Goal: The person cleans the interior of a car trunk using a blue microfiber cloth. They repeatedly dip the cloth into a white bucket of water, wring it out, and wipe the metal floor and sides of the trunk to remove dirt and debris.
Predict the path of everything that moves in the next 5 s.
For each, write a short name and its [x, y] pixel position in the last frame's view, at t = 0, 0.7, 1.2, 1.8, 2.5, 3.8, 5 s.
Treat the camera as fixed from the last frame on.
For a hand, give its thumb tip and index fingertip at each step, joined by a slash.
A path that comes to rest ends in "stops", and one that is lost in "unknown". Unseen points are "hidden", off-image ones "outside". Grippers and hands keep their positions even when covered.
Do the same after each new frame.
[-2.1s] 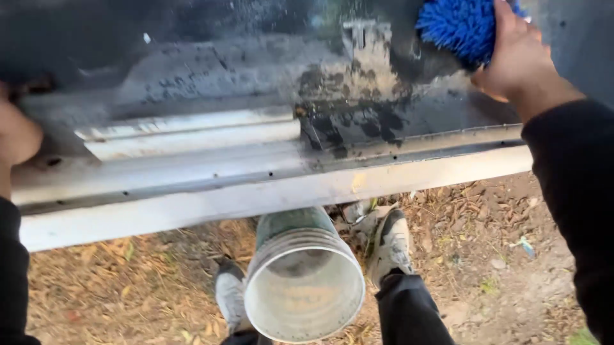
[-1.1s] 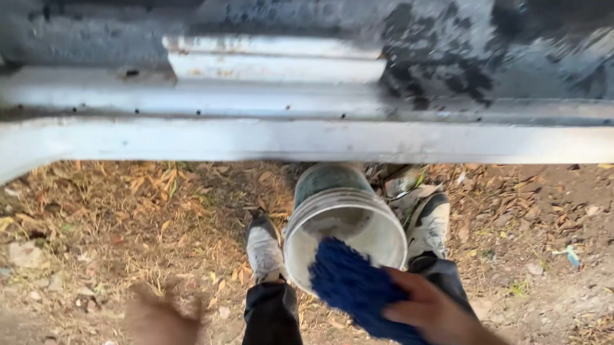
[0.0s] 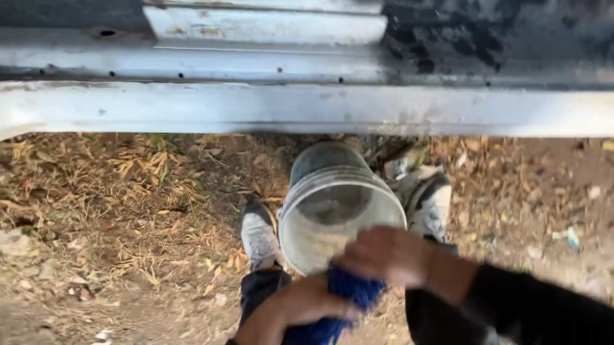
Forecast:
blue chenille microfiber cloth: [341, 299] [329, 262] [338, 227] [327, 264] [337, 237] [363, 236] [329, 232]
left hand: [355, 311]/[368, 291] [338, 264]/[346, 236] [337, 236]/[354, 206] [347, 257]/[353, 248] [337, 253]/[350, 222] [355, 233]/[354, 215] [337, 244]/[338, 227]
right hand: [352, 266]/[328, 257] [355, 262]/[334, 247] [347, 245]/[339, 230] [347, 248]/[330, 235] [347, 237]/[354, 202] [364, 259]/[366, 248] [347, 253]/[334, 215]

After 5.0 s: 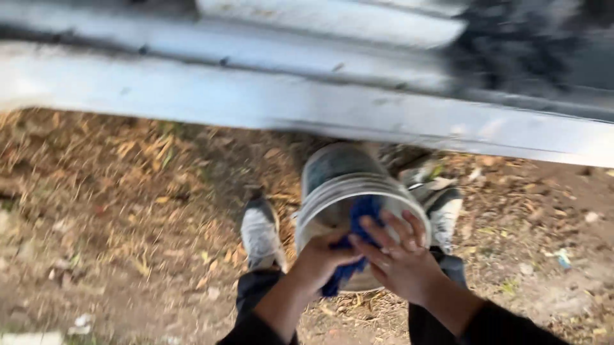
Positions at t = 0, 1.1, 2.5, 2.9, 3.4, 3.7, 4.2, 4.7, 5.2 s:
blue chenille microfiber cloth: [353, 240] [368, 269] [382, 241] outside outside outside outside outside outside
left hand: [360, 253]/[359, 234] [360, 257]/[368, 240] [361, 269]/[350, 247] [420, 40]/[398, 14] outside outside outside outside outside
right hand: [369, 263]/[365, 224] [359, 283]/[350, 274] [393, 252]/[379, 230] outside outside outside outside [512, 58]/[489, 31] [579, 83]/[567, 59]

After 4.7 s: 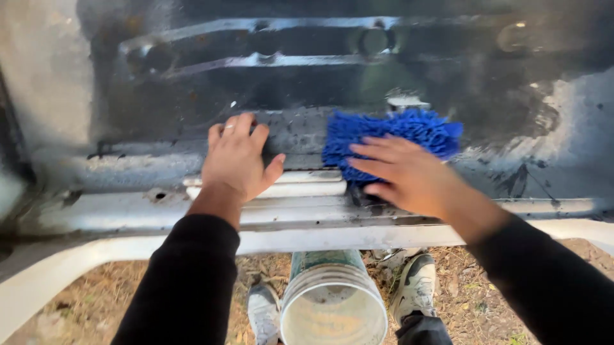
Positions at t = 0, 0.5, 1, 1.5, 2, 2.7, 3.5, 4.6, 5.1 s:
blue chenille microfiber cloth: [389, 142] [455, 163] [401, 177] [459, 150] [493, 110] [487, 99] [410, 61] [474, 31] [463, 8]
left hand: [279, 163]/[261, 137] [275, 164]/[261, 137] [281, 162]/[272, 137] [285, 149]/[271, 135] [278, 133]/[261, 144] [270, 136]/[259, 146] [267, 138]/[255, 149] [273, 140]/[262, 150] [278, 140]/[266, 151]
right hand: [371, 197]/[356, 180] [433, 194]/[417, 182] [390, 211]/[378, 190] [441, 148]/[456, 125] [466, 128]/[467, 101] [452, 112]/[455, 95] [405, 63]/[411, 50] [444, 76]/[438, 43] [448, 45]/[451, 4]

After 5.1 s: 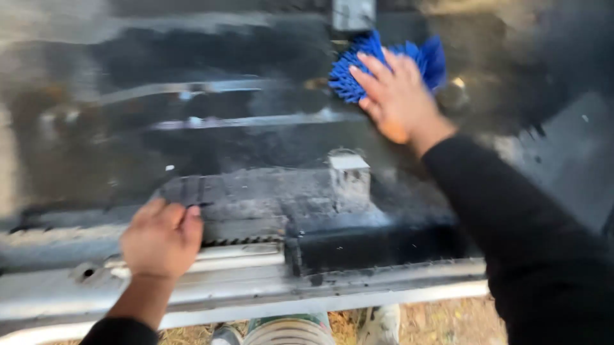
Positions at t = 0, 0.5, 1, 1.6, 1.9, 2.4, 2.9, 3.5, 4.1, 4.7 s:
blue chenille microfiber cloth: [384, 71] [429, 60] outside [558, 142] [479, 177] [449, 288] [421, 264] [135, 90] [52, 118] [114, 163]
left hand: [196, 215]/[184, 227] [197, 213]/[185, 226] [190, 203]/[179, 221] [200, 202]/[191, 213] [194, 201]/[186, 210] [193, 202]/[184, 212] [190, 205]/[185, 211] [206, 209]/[198, 204] [218, 209]/[212, 212] [215, 208]/[209, 209]
right hand: [373, 105]/[372, 67] [420, 64]/[451, 37] [587, 65]/outside [511, 150]/[527, 129] [472, 198]/[460, 171] [442, 287]/[429, 267] [420, 255]/[402, 205] [148, 120]/[149, 99] [82, 148]/[80, 123] [129, 187]/[111, 176]

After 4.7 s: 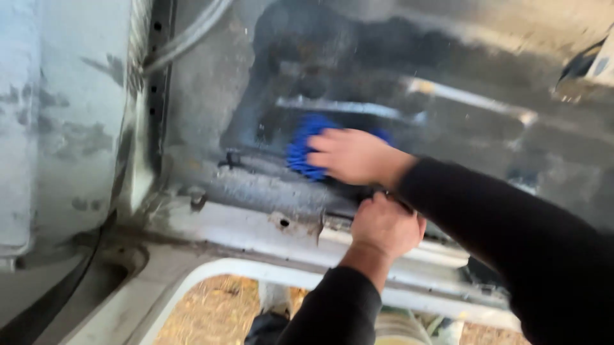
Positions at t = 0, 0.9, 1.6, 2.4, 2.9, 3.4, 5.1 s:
blue chenille microfiber cloth: [328, 148] [296, 17] [421, 47] [466, 72] [316, 78] [456, 136] outside
left hand: [418, 223]/[401, 219] [417, 210]/[413, 195] [424, 215]/[409, 215] [416, 210]/[398, 209] [409, 203]/[396, 199] [403, 213]/[389, 214] [400, 213]/[388, 215]
right hand: [334, 174]/[322, 159] [289, 59]/[276, 37] [428, 53]/[412, 25] [448, 96]/[456, 53] [312, 84]/[326, 65] [460, 142]/[446, 121] outside

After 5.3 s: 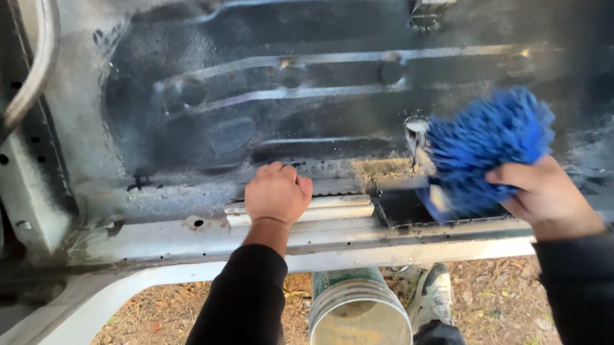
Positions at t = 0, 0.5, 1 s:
blue chenille microfiber cloth: [485, 153] [360, 116] [343, 143]
right hand: [506, 180]/[495, 159] [398, 117]/[406, 99] [350, 171]/[370, 155]

